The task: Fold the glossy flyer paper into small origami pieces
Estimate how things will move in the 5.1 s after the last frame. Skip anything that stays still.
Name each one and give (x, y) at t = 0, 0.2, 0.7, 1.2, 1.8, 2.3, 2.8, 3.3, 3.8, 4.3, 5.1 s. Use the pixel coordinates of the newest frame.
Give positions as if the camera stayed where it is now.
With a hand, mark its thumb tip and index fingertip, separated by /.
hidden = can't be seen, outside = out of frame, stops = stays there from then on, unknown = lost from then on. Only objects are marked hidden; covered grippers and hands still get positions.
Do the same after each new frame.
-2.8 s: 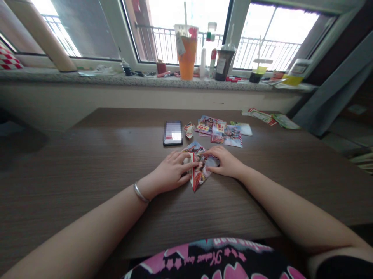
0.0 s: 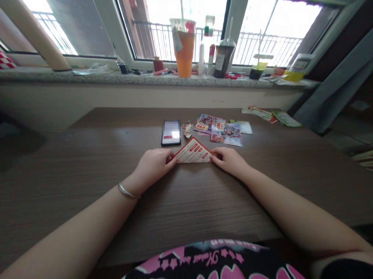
left hand: (178, 159)/(171, 162) (179, 157)/(173, 157) (173, 156)/(172, 156) (174, 154)/(176, 149) (176, 163)/(182, 166) (183, 177)/(187, 172) (188, 184)/(194, 169) (191, 176)/(189, 175) (189, 176)/(185, 177) (187, 167)/(182, 173) (181, 164)/(179, 167)
right hand: (210, 157)/(208, 157) (209, 157)/(208, 150) (211, 157)/(206, 151) (211, 157)/(206, 151) (207, 166)/(205, 169) (205, 170)/(201, 170) (202, 169)/(199, 171) (200, 166)/(197, 167) (200, 170)/(195, 168) (200, 171)/(196, 169) (200, 168)/(198, 169)

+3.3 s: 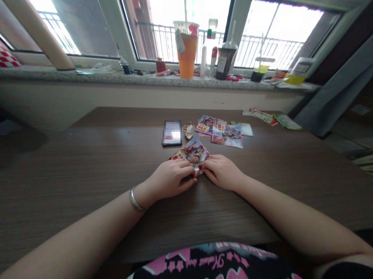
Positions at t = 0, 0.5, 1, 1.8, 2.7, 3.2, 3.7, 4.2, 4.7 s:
left hand: (196, 180)/(193, 178) (193, 179)/(189, 180) (191, 171)/(187, 176) (185, 167)/(183, 170) (183, 165)/(181, 168) (185, 167)/(186, 169) (186, 169)/(187, 167) (185, 169)/(187, 167) (187, 170)/(193, 168)

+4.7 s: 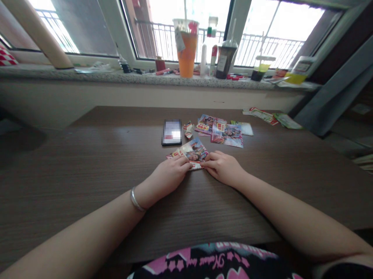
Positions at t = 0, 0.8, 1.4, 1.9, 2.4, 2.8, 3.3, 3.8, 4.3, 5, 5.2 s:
left hand: (187, 169)/(194, 168) (190, 177)/(197, 168) (189, 177)/(198, 169) (188, 177)/(197, 169) (189, 178)/(197, 170) (189, 177)/(197, 170) (189, 177)/(196, 171) (190, 178)/(196, 170) (190, 177)/(197, 170) (178, 175)/(188, 176) (176, 176)/(184, 179)
right hand: (204, 167)/(198, 166) (204, 168)/(200, 166) (203, 171)/(195, 169) (206, 170)/(198, 169) (217, 166)/(209, 169) (223, 162)/(215, 169) (226, 162)/(221, 169) (213, 170)/(201, 170) (210, 171)/(201, 171) (213, 169)/(203, 171) (214, 169)/(203, 171)

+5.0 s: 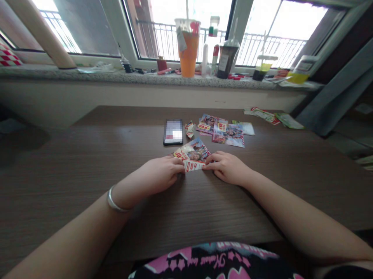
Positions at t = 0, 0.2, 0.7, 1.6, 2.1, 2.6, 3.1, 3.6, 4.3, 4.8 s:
folded glossy flyer sheet: (193, 156) (193, 157) (193, 157) (195, 169) (193, 164) (199, 162) (207, 159) (208, 159) stops
left hand: (177, 174)/(187, 175) (175, 175)/(183, 178) (176, 171)/(180, 177) (190, 178)/(189, 166) (185, 169)/(191, 163) (189, 176)/(193, 168) (190, 182)/(199, 166) (193, 191)/(203, 166) (193, 192)/(203, 169) (194, 193)/(205, 172)
right hand: (213, 168)/(202, 170) (213, 168)/(202, 170) (215, 169)/(203, 171) (212, 165)/(203, 161) (209, 173)/(203, 168) (209, 175)/(206, 176) (210, 167)/(212, 171) (212, 161)/(212, 161) (215, 160)/(216, 162) (217, 158)/(218, 158)

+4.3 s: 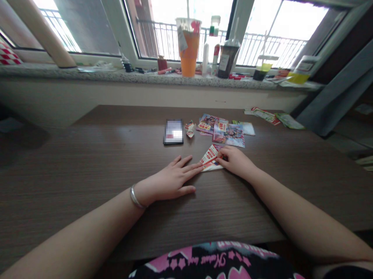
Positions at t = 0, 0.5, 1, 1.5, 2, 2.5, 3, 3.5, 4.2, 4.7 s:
left hand: (196, 191)/(205, 168) (196, 191)/(208, 171) (196, 192)/(208, 171) (195, 189)/(207, 174) (196, 188)/(205, 177) (194, 183)/(205, 172) (196, 182)/(203, 175) (196, 181)/(203, 175) (194, 179)/(199, 175) (191, 175)/(196, 176)
right hand: (217, 159)/(218, 161) (219, 157)/(220, 157) (208, 165)/(207, 166) (209, 165)/(212, 166) (208, 165)/(211, 164) (207, 167)/(209, 168) (206, 166)/(210, 166) stops

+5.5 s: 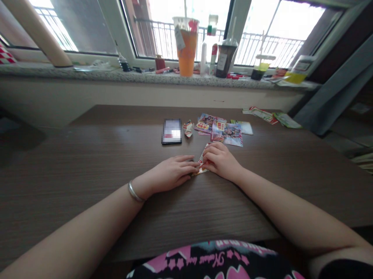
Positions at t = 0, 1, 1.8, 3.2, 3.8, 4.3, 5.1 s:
folded glossy flyer sheet: (205, 157) (200, 153) (199, 153) (199, 157) (199, 160) (200, 161) (198, 164)
left hand: (190, 176)/(202, 171) (192, 181)/(201, 172) (192, 185)/(202, 176) (194, 188)/(200, 186) (194, 184)/(198, 190) (194, 184)/(197, 190) (193, 176)/(198, 165)
right hand: (201, 167)/(204, 163) (204, 170)/(200, 170) (202, 168)/(203, 165) (209, 158)/(209, 151) (211, 155)/(212, 151) (214, 153)/(212, 153) (204, 162)/(202, 152)

